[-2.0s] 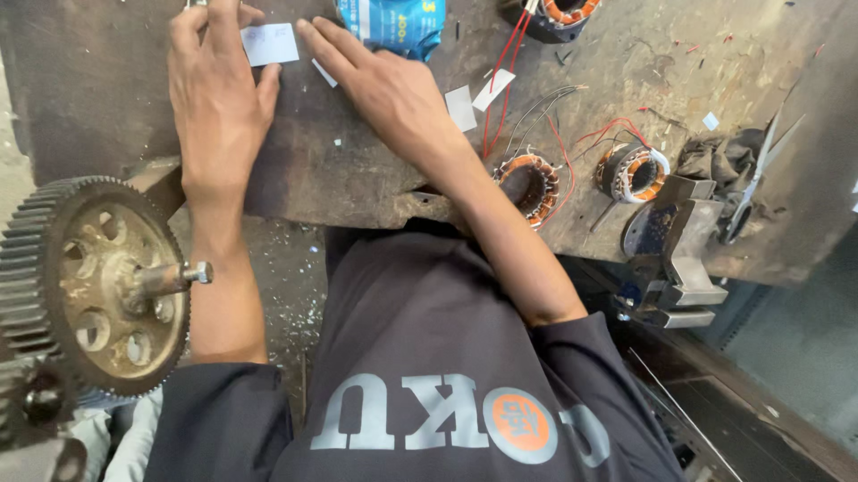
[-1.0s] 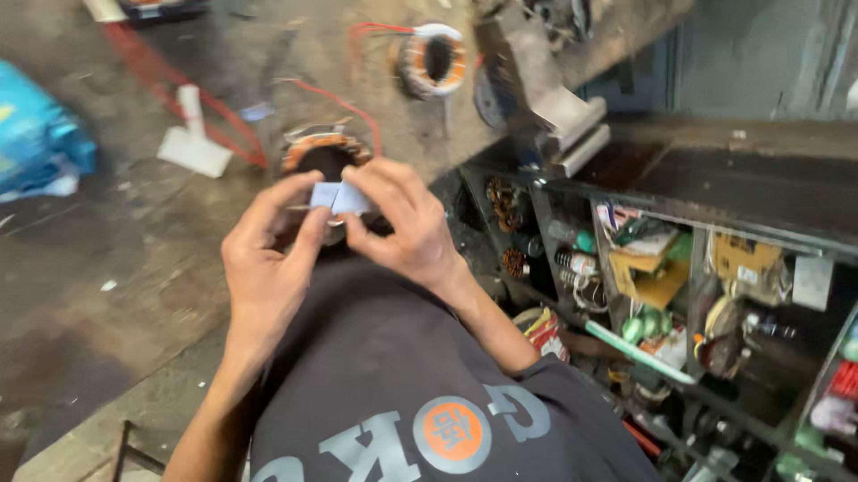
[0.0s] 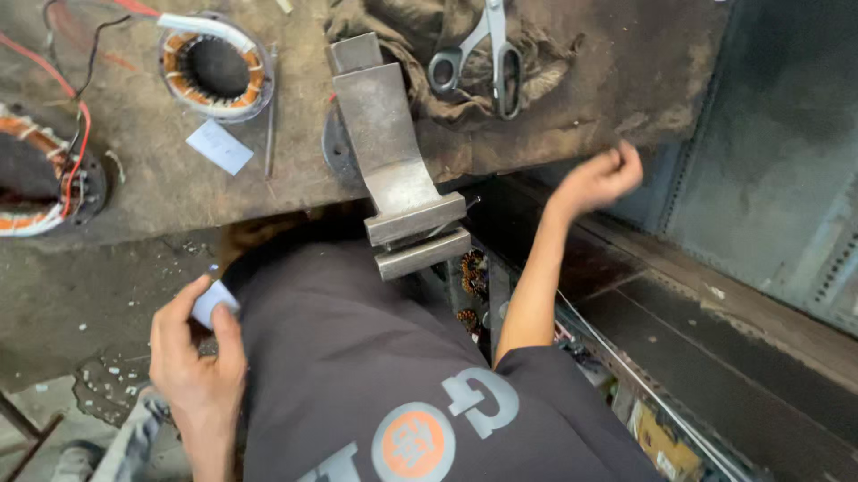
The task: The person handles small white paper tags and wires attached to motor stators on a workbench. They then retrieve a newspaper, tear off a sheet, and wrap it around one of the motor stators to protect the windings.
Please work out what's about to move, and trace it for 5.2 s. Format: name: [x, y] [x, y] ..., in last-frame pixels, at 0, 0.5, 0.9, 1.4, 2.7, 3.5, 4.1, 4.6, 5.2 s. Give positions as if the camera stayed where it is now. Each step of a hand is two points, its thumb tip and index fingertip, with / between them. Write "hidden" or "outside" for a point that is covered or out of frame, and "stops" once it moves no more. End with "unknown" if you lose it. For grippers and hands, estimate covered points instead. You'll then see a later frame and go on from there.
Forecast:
white paper tag with handwriting: [213, 304] [298, 272] [375, 243] [465, 209] [191, 202] [164, 184] [155, 180] [199, 192] [136, 116]
thin screwdriver: hidden hidden hidden hidden [205, 252] [207, 227] [169, 217] [216, 226] [261, 201]
metal workbench drawer: hidden [522, 164] [557, 191] stops
left hand: [216, 299]/[197, 272] [487, 251]/[533, 221] [478, 224]/[514, 201] [469, 222]/[477, 186] [160, 234]/[153, 201] [140, 203]/[136, 182] [130, 205]/[120, 179] [169, 213]/[145, 179] [150, 163]/[82, 122]
right hand: [620, 144]/[635, 138] [565, 139]/[547, 123] [555, 181]/[540, 166] [552, 167]/[563, 164] [260, 303]/[205, 269] [232, 249]/[220, 205] [204, 252]/[182, 216] [229, 239]/[205, 235] [261, 208]/[263, 187]

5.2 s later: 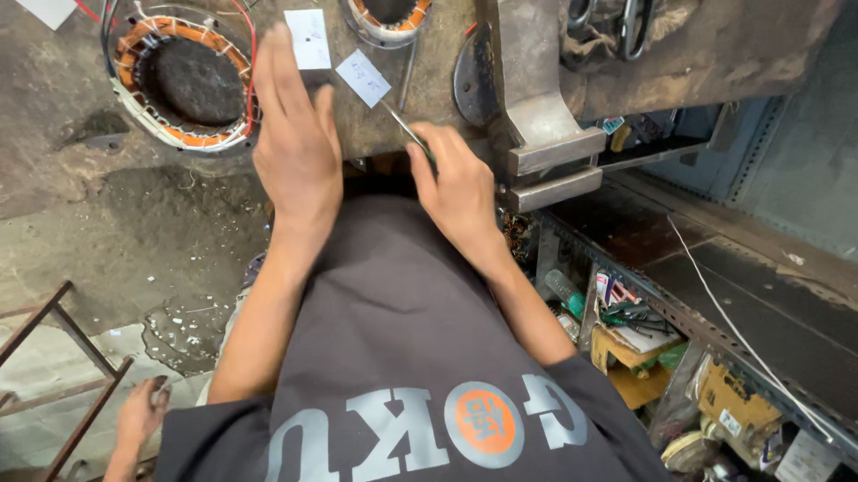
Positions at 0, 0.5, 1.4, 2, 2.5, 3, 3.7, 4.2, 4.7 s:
white paper tag with handwriting: [363, 78] [371, 110] [347, 126] [342, 124] [335, 127] [336, 119] [360, 163] [401, 233] [386, 110]
thin screwdriver: [410, 133] [395, 110] [366, 154] [362, 150] [359, 155] [396, 188] [667, 124] hidden hidden
left hand: [323, 90]/[282, 42] [356, 138]/[359, 120] [342, 139]/[341, 121] [327, 145]/[325, 122] [316, 148]/[315, 121] [320, 138]/[313, 104] [354, 173]/[339, 139] [377, 252]/[354, 225] outside
right hand: [410, 140]/[413, 118] [374, 129]/[389, 88] [394, 192]/[373, 161] [391, 187]/[377, 154] [380, 188]/[368, 160] [402, 215]/[386, 196] [639, 121]/[660, 119] [479, 256]/[481, 199] [371, 129]/[399, 95]

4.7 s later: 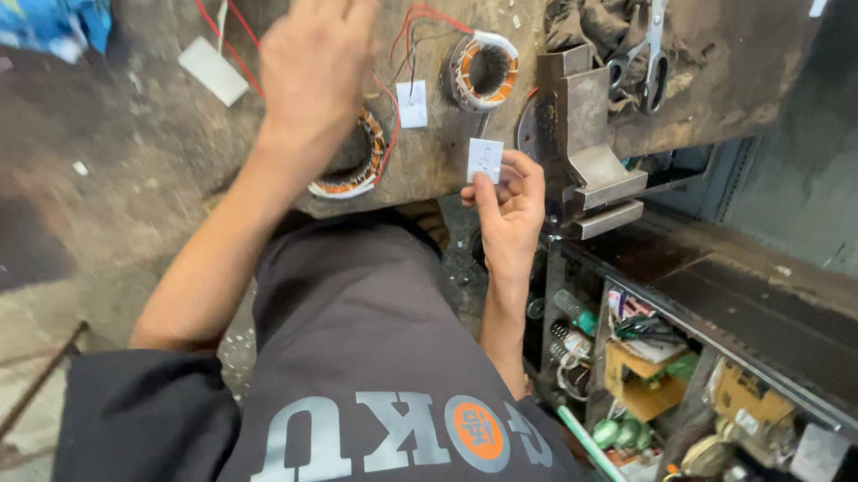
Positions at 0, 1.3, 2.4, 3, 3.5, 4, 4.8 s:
white paper tag with handwriting: [484, 161] [329, 11] outside outside outside outside outside
left hand: [368, 43]/[359, 18] [315, 21]/outside outside outside outside outside outside
right hand: [477, 177]/[501, 151] [389, 32]/outside outside outside outside outside [432, 11]/outside

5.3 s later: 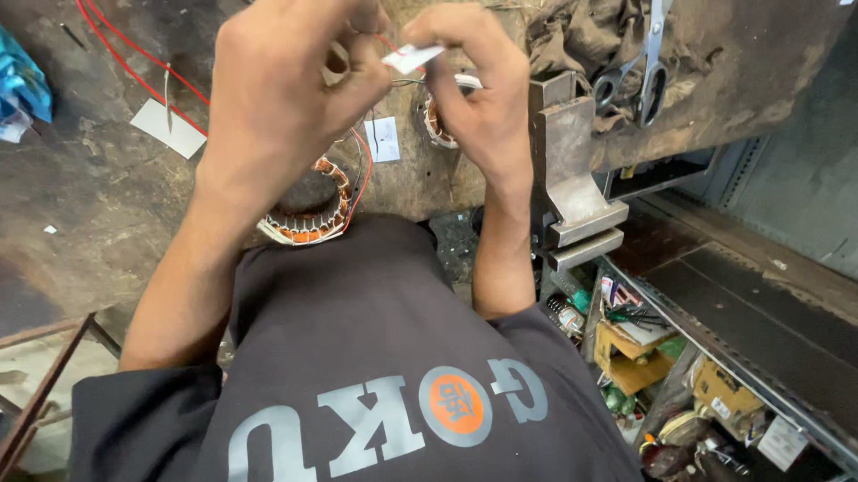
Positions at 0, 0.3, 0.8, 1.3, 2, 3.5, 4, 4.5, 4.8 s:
white paper tag with handwriting: [413, 58] [437, 65] [425, 73] stops
small copper-wound stator with red leads: [449, 110] [449, 110] [457, 109] [488, 116] [482, 104] [467, 101] stops
left hand: [352, 53]/[353, 34] [347, 10]/[334, 25] [359, 225]/[393, 199] [441, 137]/[458, 123] [410, 180]/[472, 121] [457, 176]/[465, 165] [463, 174]/[459, 159] [455, 169]/[463, 152] [453, 176]/[468, 155]
right hand: [426, 52]/[425, 18] [435, 105]/[438, 91] [423, 199]/[423, 195] [477, 169]/[471, 155] [429, 157]/[448, 144] [456, 184]/[470, 186] [458, 182]/[466, 183] [471, 173]/[498, 168] [467, 173]/[461, 171]

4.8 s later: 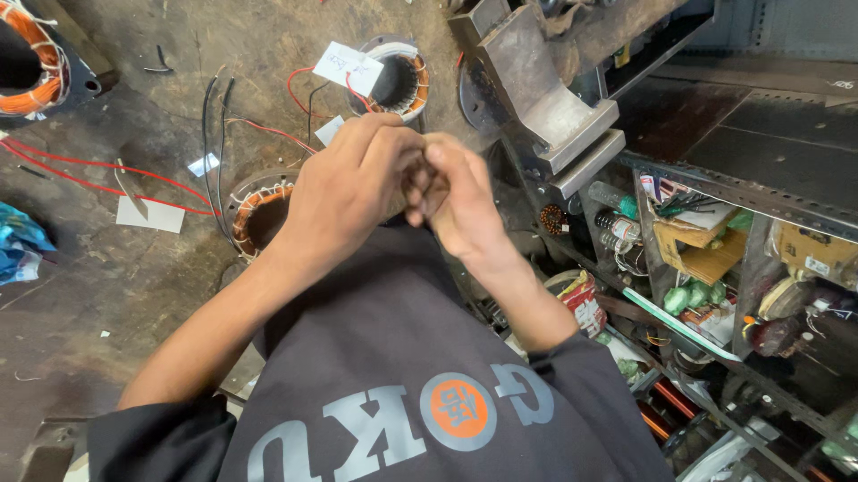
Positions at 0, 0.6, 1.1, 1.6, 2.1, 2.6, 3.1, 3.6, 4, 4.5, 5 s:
white paper tag with handwriting: [330, 131] [330, 131] [330, 131] [330, 131] [345, 152] [364, 205] [166, 317] [121, 316] [126, 310] [141, 308] [137, 293]
small copper-wound stator with red leads: [389, 80] [390, 83] [386, 85] [377, 100] stops
black stator lead wires: [214, 134] [214, 134] [214, 134] [211, 145] [208, 156] [96, 325] [96, 325] [134, 359] hidden hidden hidden
right hand: [427, 150]/[422, 150] [411, 160]/[415, 143] [435, 153]/[437, 149] [407, 157]/[414, 140] [347, 169]/[357, 148] [368, 217]/[371, 196] [149, 214]/[133, 180] [183, 309]/[149, 300] [164, 323]/[123, 325] [162, 322]/[130, 339] [173, 312]/[125, 312]

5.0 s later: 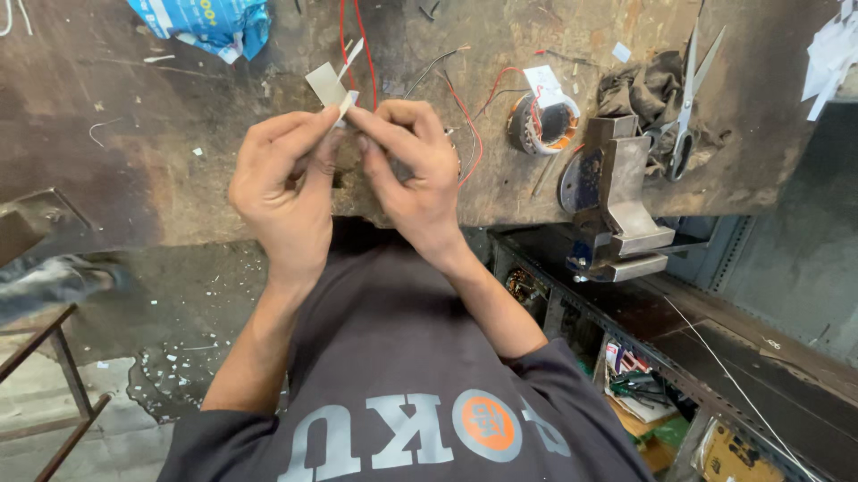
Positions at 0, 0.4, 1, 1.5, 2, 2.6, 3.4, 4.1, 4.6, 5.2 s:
white paper tag with handwriting: [346, 107] [379, 135] [361, 147] [352, 155] [289, 180] [374, 209] [372, 186] [387, 150] [392, 148] [398, 147]
black stator lead wires: hidden [366, 130] [359, 148] [349, 151] [333, 172] [443, 228] [449, 220] [450, 202] [459, 201] [469, 201]
left hand: [338, 140]/[332, 115] [338, 154]/[328, 128] [307, 125]/[306, 102] [340, 153]/[340, 136] [293, 183]/[282, 171] [430, 254]/[428, 240] [444, 246]/[442, 234] [451, 237]/[454, 224] [457, 232]/[460, 223] [460, 226]/[463, 219]
right hand: [361, 138]/[356, 103] [391, 149]/[392, 117] [373, 164]/[382, 137] [414, 114]/[404, 78] [467, 69]/[468, 58] [451, 250]/[464, 227] [470, 239]/[487, 221] [467, 239]/[467, 231] [469, 235]/[474, 225] [471, 236]/[475, 232]

